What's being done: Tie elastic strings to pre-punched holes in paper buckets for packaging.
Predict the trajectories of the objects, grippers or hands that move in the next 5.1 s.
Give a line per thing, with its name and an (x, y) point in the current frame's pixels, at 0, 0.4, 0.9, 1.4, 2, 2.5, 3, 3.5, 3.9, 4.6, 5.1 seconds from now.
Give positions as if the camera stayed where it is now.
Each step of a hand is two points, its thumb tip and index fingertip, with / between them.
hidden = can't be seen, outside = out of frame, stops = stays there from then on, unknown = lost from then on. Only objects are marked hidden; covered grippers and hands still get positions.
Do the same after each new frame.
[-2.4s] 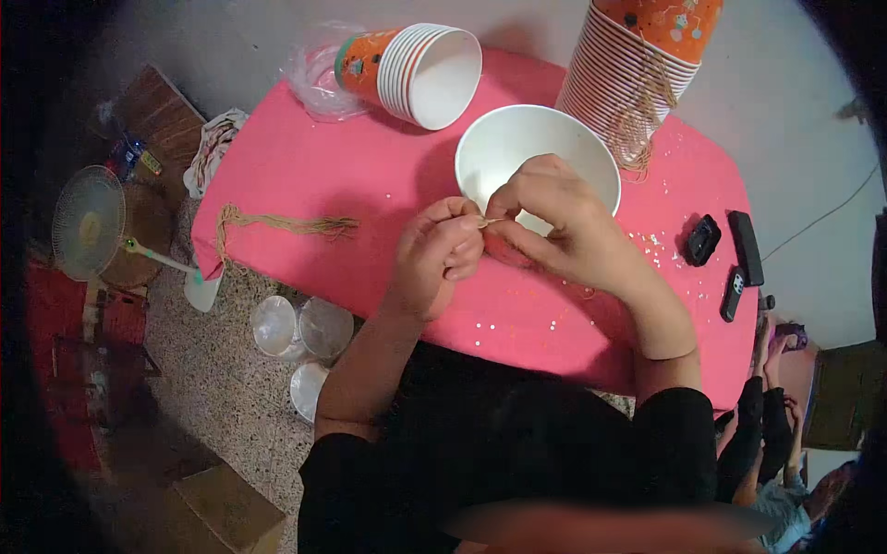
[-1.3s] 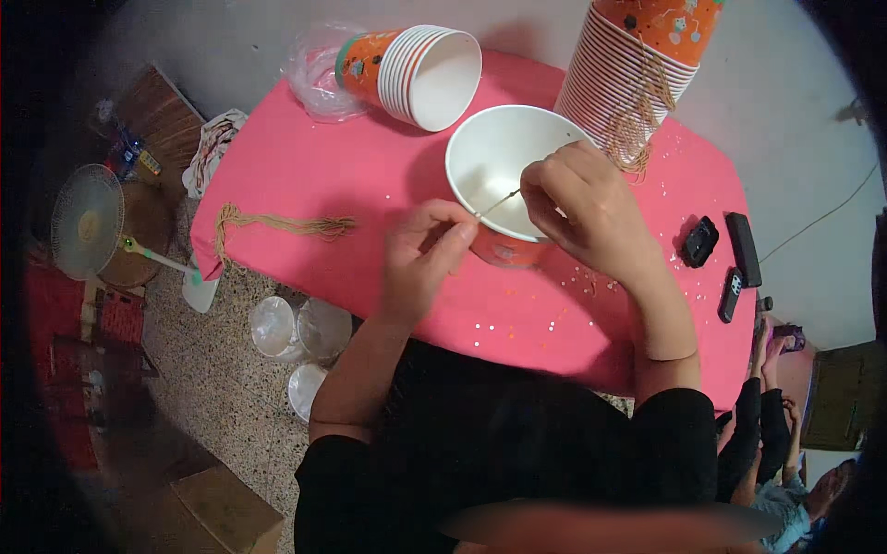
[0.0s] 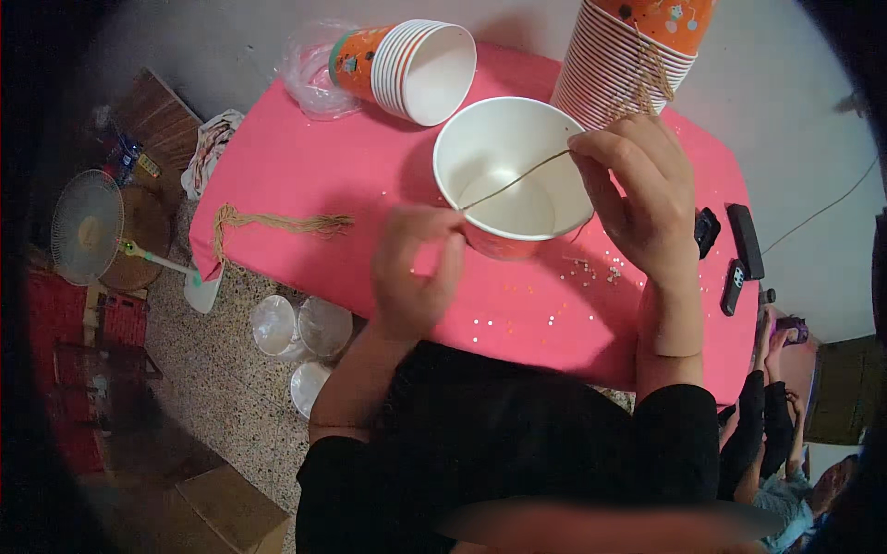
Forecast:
orange paper bucket: (513, 176) (516, 165) (525, 185) (522, 183) (522, 183) (522, 183) (530, 161) (537, 154) (536, 155) (543, 173) (542, 181)
tan elastic string: (524, 175) (542, 184) (565, 178) (584, 161) (461, 192) (490, 194) (511, 155) (514, 147) (515, 151) (552, 152) (476, 217)
left hand: (442, 235)/(442, 211) (460, 209)/(450, 190) (444, 189)/(452, 173) (503, 272)/(511, 267) (491, 256)/(495, 249) (509, 252)/(508, 239) (496, 260)/(500, 241) (483, 270)/(496, 245) (483, 260)/(494, 239) (505, 247)/(495, 231) (427, 193)/(424, 192)
right hand: (589, 156)/(588, 143) (636, 211)/(631, 193) (620, 261)/(615, 252) (643, 159)/(636, 139) (534, 256)/(504, 204) (551, 224)/(549, 223) (558, 232)/(560, 227) (551, 241)/(551, 235) (537, 248)/(536, 240) (527, 229)/(519, 222) (569, 203)/(559, 190)

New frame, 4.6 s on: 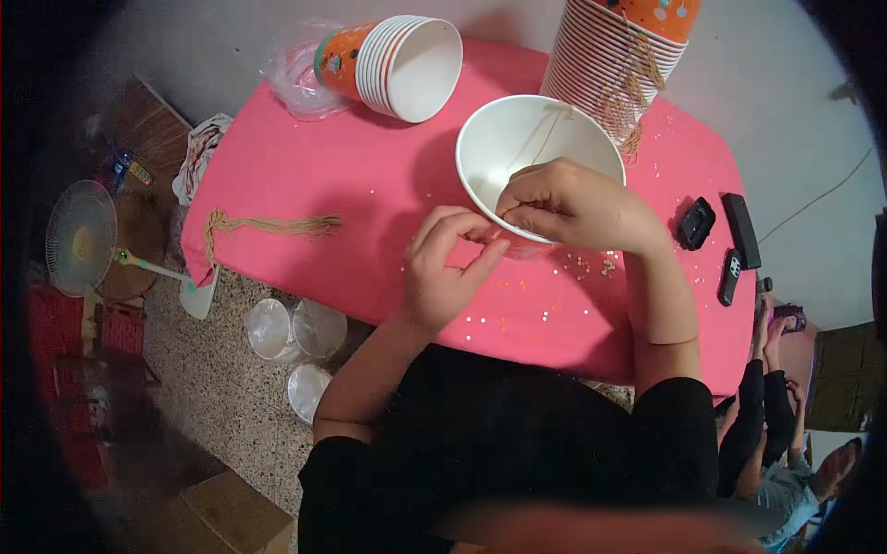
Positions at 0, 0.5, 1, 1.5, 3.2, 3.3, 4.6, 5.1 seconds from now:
tan elastic string: (542, 144) (464, 213) (500, 217) (486, 197) (489, 208) (489, 208) (495, 189) (500, 196)
left hand: (497, 243)/(486, 226) (413, 190)/(410, 189) (493, 226)/(494, 212) (472, 208)/(480, 208) (488, 221)/(481, 218) (486, 221)/(479, 218) (458, 210)/(467, 210) (461, 218)/(462, 210)
right hand: (518, 224)/(510, 217) (561, 196)/(550, 183) (535, 222)/(530, 212) (518, 225)/(512, 202) (500, 216)/(514, 209) (500, 216)/(514, 210) (523, 192)/(523, 180) (537, 192)/(534, 181)

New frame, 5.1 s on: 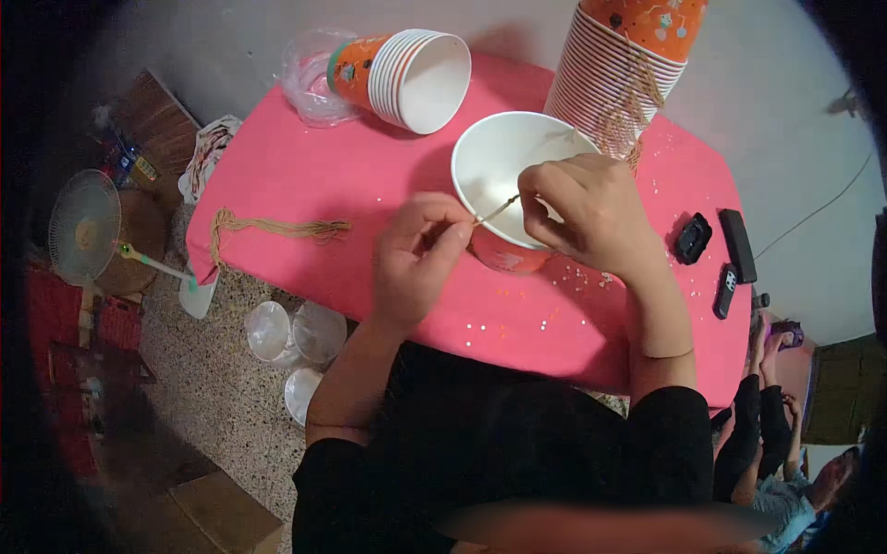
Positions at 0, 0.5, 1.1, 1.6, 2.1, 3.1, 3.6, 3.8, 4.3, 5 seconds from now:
orange paper bucket: (524, 186) (525, 176) (538, 193) (533, 216) (535, 225) (642, 10) (651, 4) (644, 12) stops
tan elastic string: (502, 208) (497, 209) (546, 178) (570, 171) (518, 162) (646, 26) hidden hidden hidden hidden
orange paper bucket: (434, 83) (434, 83) (434, 83) (434, 83) (434, 83) (434, 83) (434, 83) (434, 83) (429, 76) (445, 97)
left hand: (466, 227)/(467, 219) (481, 223)/(480, 213) (469, 238)/(473, 217) (436, 210)/(434, 193) (441, 173)/(454, 170) (468, 213)/(468, 206) (470, 207)/(469, 200) (454, 201)/(453, 190) (411, 174)/(388, 132) (420, 178)/(403, 129)
right hand: (538, 204)/(536, 193) (530, 219)/(528, 203) (614, 148)/(618, 131) (635, 200)/(640, 181) (607, 283)/(603, 220) outside outside (581, 4)/outside (400, 120)/(406, 114) (437, 153)/(445, 145)

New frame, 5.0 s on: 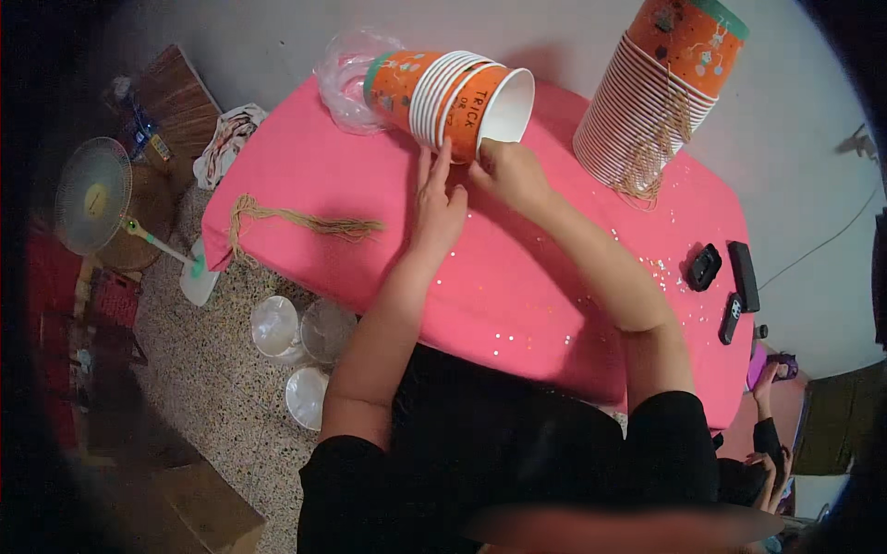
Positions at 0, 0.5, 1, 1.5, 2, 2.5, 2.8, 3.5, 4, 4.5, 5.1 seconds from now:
orange paper bucket: (489, 112) (550, 188) (548, 211) (553, 212) (554, 210) (546, 213) stops
tan elastic string: hidden hidden hidden hidden (423, 289) (410, 279) (412, 279) (521, 229) (594, 228) (555, 245) (498, 257)
left hand: (455, 188)/(445, 138) (451, 185)/(444, 161) (361, 245)/(354, 237) (364, 226)/(356, 224) (512, 296)/(514, 293) (499, 268)/(496, 268) (507, 263)/(501, 262) (506, 265)/(492, 250) (466, 271)/(476, 259) (486, 290)/(502, 272) (432, 247)/(444, 243)
right hand: (475, 165)/(483, 158) (558, 224)/(556, 203) (571, 269)/(564, 219) (582, 266)/(577, 231) (594, 262)/(582, 236) (557, 265)/(547, 249) (555, 255)/(548, 241) (549, 214)/(545, 215) (801, 177)/(791, 159) (620, 270)/(615, 249) (591, 256)/(590, 252)

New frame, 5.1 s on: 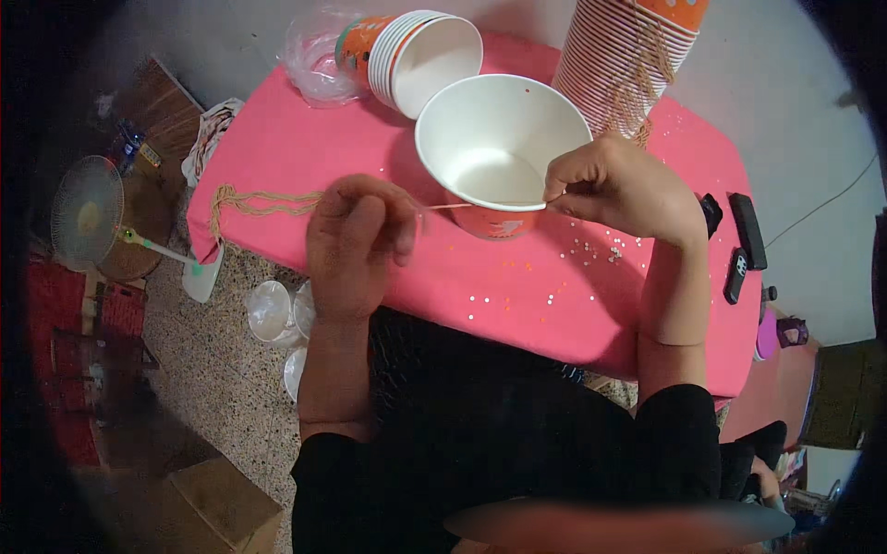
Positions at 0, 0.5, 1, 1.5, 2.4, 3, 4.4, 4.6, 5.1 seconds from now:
orange paper bucket: (502, 152) (502, 152) (502, 152) (502, 152) (502, 152) (502, 152) (502, 152) (484, 160) (479, 151)
tan elastic string: (455, 206) (500, 193) (484, 189) (479, 195) (469, 209) (467, 214) (470, 190) (473, 181) (478, 182)
left hand: (376, 199)/(387, 194) (461, 196)/(464, 184) (463, 201)/(465, 196) (461, 208)/(463, 199) (471, 224)/(473, 218) (468, 219)/(462, 211) (442, 208)/(450, 208) (440, 214)/(448, 211) (460, 193)/(463, 178)
right hand: (568, 202)/(565, 197) (544, 187)/(540, 182) (545, 144)/(533, 124) (510, 195)/(511, 182) (487, 214)/(488, 205) (482, 210)/(496, 205) (494, 188)/(491, 177) (507, 176)/(501, 163) (504, 194)/(497, 177)

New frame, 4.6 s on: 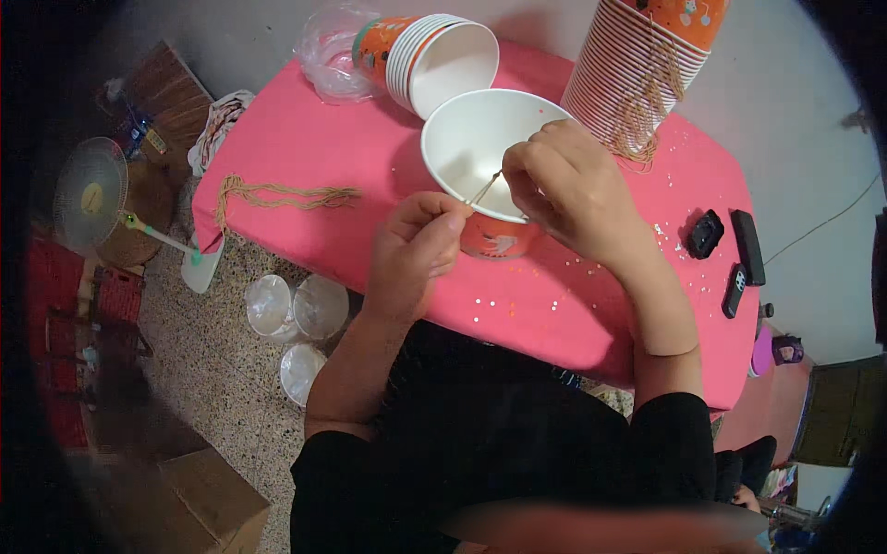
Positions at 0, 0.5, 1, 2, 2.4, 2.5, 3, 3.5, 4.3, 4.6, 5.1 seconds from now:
orange paper bucket: (499, 166) (497, 157) (513, 168) (519, 146) (515, 172) (514, 170) (503, 166) (508, 155) (508, 155) (504, 161) (523, 143)
tan elastic string: (488, 186) (494, 187) (543, 158) (586, 194) (617, 186) (617, 177) (562, 169) (562, 161) (501, 132) (502, 148) (492, 135)
left hand: (453, 217)/(461, 214) (474, 197)/(479, 182) (450, 201)/(449, 192) (442, 193)/(441, 165) (418, 170)/(430, 148) (486, 235)/(495, 213) (439, 189)/(437, 166) (513, 255)/(524, 254) (487, 229)/(486, 229) (451, 209)/(454, 193) (458, 237)/(471, 220)
right hand: (521, 183)/(517, 170) (518, 201)/(513, 183) (600, 145)/(610, 126) (710, 260)/(711, 229) (718, 209)/(703, 187) (725, 206)/(708, 179) (608, 173)/(593, 153) (622, 137)/(611, 114) (518, 244)/(496, 212) (527, 199)/(523, 192) (515, 221)/(521, 210)

